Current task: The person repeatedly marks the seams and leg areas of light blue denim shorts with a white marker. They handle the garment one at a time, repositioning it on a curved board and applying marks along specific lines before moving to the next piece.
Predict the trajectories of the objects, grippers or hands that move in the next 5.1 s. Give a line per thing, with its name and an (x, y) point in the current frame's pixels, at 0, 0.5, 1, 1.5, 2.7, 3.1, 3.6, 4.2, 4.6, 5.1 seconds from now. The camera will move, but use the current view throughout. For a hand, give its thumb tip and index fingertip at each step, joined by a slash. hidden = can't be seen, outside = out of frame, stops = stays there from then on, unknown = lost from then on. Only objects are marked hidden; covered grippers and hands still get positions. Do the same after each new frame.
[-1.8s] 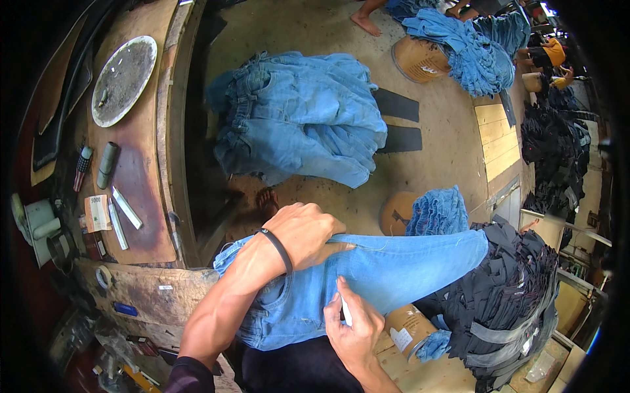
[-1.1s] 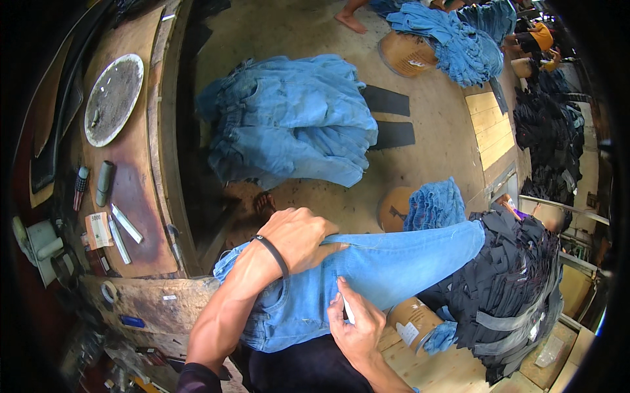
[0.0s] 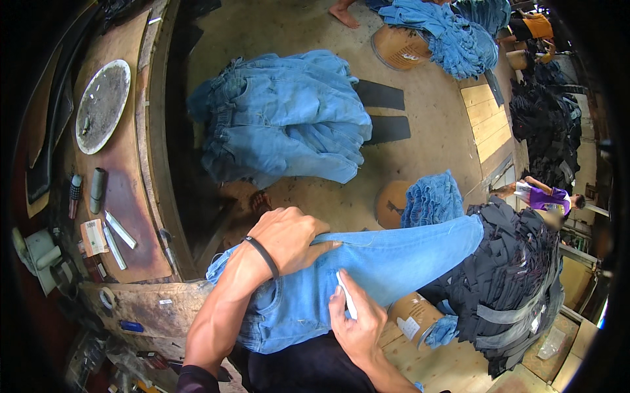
white marker: (348, 297) (404, 286) (429, 262) (394, 270) (400, 295) (400, 286) (401, 283) (396, 281) (393, 282) (395, 287)
left hand: (333, 247)/(320, 237) (335, 257)/(326, 237) (279, 265)/(257, 237) (397, 233)/(372, 229) (394, 229)/(371, 228) (395, 225)/(374, 223) stops
right hand: (338, 293)/(341, 273) (397, 281)/(410, 262) (416, 258)/(423, 244) (387, 265)/(393, 247) (392, 285)/(399, 268) (392, 280)/(400, 262) (392, 279)/(397, 262) (388, 279)/(392, 262) stops

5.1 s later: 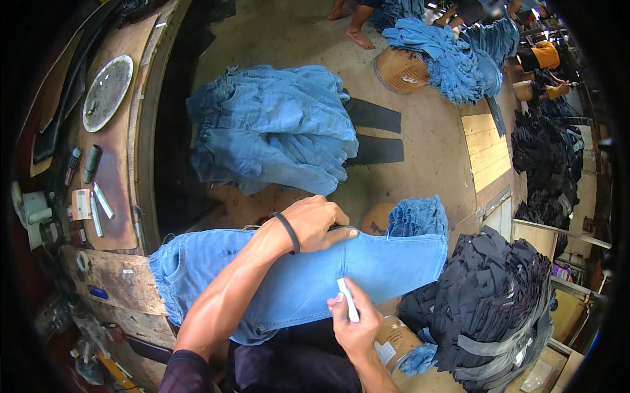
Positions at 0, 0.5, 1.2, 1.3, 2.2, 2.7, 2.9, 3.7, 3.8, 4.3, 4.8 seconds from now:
white marker: (348, 300) (371, 262) (385, 253) (395, 250) (372, 292) (369, 286) (374, 284) (387, 279) (374, 304) (368, 284) (404, 280)
light blue denim shorts: (305, 278) (297, 271) (338, 262) (349, 262) (353, 263) (352, 260) (354, 263) (347, 267) (349, 262) (345, 263) (306, 276)
left hand: (354, 234)/(334, 233) (184, 267)/(164, 250) (319, 271)/(301, 274) (345, 276)/(329, 268) (338, 282)/(334, 278) (332, 295)/(334, 287) (324, 298)/(327, 289) (315, 296)/(318, 296) (313, 298)/(316, 299) (302, 301)/(309, 302) (225, 272)/(229, 265)
right hand: (342, 295)/(349, 277) (369, 261)/(368, 250) (383, 259)/(383, 252) (390, 253)/(392, 249) (363, 284)/(366, 299) (360, 281)/(361, 295) (361, 279)/(360, 295) (375, 277)/(380, 273) (364, 300)/(368, 295) (361, 285)/(368, 283) (399, 266)/(400, 271)

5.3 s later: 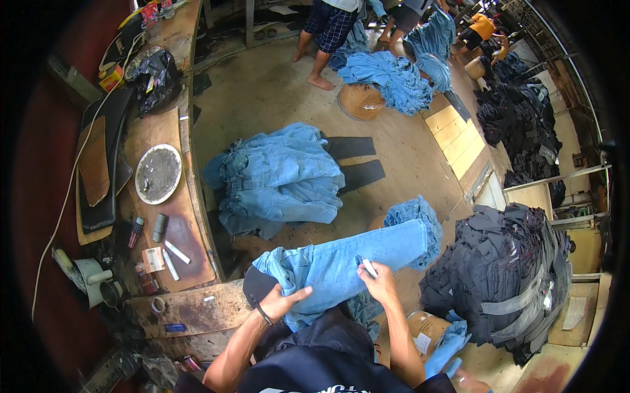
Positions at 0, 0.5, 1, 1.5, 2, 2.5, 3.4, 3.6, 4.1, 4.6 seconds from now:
white marker: (370, 268) (368, 269) (366, 270) (368, 272) (386, 271) (336, 278) (334, 302) (330, 309) (327, 302) (313, 312)
light blue denim shorts: (335, 267) (338, 263) (351, 256) (351, 257) (329, 270) (334, 265) (336, 267) (338, 268) (335, 266) (333, 263)
left hand: (306, 290)/(295, 281) (309, 287)/(310, 280) (351, 278)/(348, 271) (342, 284)/(340, 279) (268, 284)/(280, 277) (303, 285)/(306, 279) (293, 299)/(307, 297) (285, 295)/(307, 298) (281, 296)/(305, 290) unknown
right hand: (358, 270)/(360, 269) (359, 274)/(361, 277) (356, 274)/(356, 274) (358, 274)/(357, 276) (379, 266)/(373, 273) (324, 274)/(331, 287) (329, 308)/(332, 295) (323, 313)/(330, 296) (320, 304)/(326, 287) (306, 310)/(311, 292)

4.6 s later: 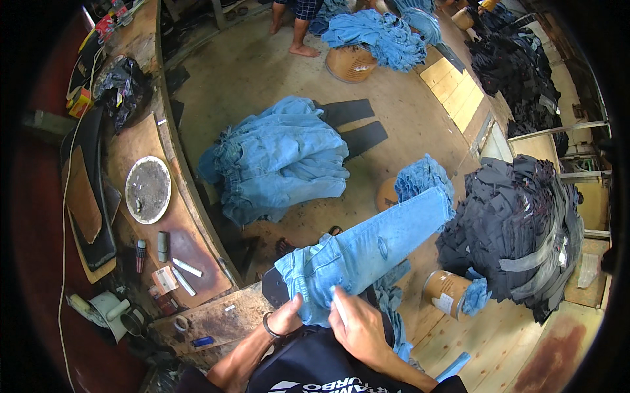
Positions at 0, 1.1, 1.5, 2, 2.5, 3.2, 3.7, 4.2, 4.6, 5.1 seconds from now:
white marker: (341, 309) (453, 212) (485, 153) (423, 192) (382, 250) (361, 263) (364, 263) (369, 271) (368, 265) (372, 269)
light blue denim shorts: (354, 253) (354, 255) (405, 213) (397, 210) (343, 256) (341, 246) stops
right hand: (333, 308)/(335, 288) (436, 209)/(442, 203) (482, 145)/(478, 145) (416, 191)/(421, 184) (375, 251)/(376, 243) (356, 260)/(351, 249) (360, 265)/(357, 254) (363, 268)/(359, 258) stops

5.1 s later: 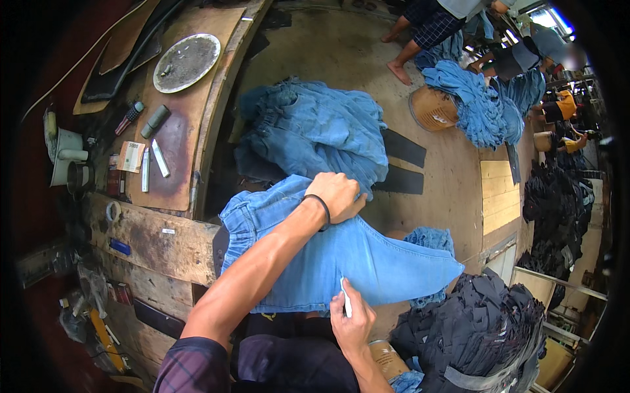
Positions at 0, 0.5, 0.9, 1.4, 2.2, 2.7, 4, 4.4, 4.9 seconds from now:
white marker: (346, 298) (374, 291) (345, 295) (360, 292) (373, 291) (368, 300) (508, 280) (439, 233) (426, 272)
light blue denim shorts: (333, 257) (332, 256) (325, 247) (323, 248) (327, 248) (329, 250) (453, 228) (326, 142) (326, 142)
left hand: (364, 196)/(344, 201) (353, 236)/(348, 226) (321, 285)/(321, 276) (327, 295)/(330, 295) (330, 307)/(331, 305) (330, 306)/(338, 288) (477, 210)/(466, 200) (306, 135)/(268, 113) (327, 245)/(314, 225)
right hand: (340, 292)/(345, 278) (361, 287)/(371, 271) (342, 282)/(346, 280) (353, 285)/(357, 295) (356, 285)/(357, 298) (354, 306)/(363, 302) (505, 275)/(501, 282) (439, 229)/(434, 232) (424, 268)/(424, 272)

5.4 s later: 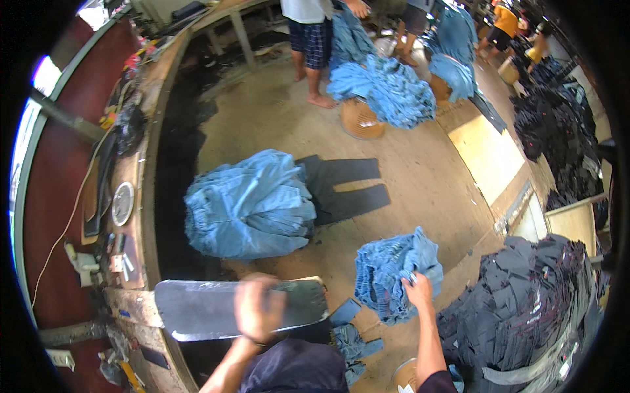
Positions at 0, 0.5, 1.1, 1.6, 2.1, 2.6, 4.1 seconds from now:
white marker: (412, 278) (375, 264) (353, 274) (329, 284) (326, 283) (252, 270) (230, 310)
light blue denim shorts: (406, 263) (381, 293) (245, 308) (249, 307) (258, 306) (245, 305) (240, 306)
left hand: (280, 303)/(275, 289) (365, 307)/(357, 308) (210, 327)/(215, 329) (210, 298)/(206, 298) (232, 305)/(243, 302) (225, 321)/(208, 301) (236, 291)/(229, 288)
right hand: (401, 280)/(409, 280) (362, 258)/(370, 269) (221, 276)/(233, 272) (323, 277)/(332, 274) (319, 275)/(328, 271) (231, 293)/(256, 259) (232, 308)/(230, 295)

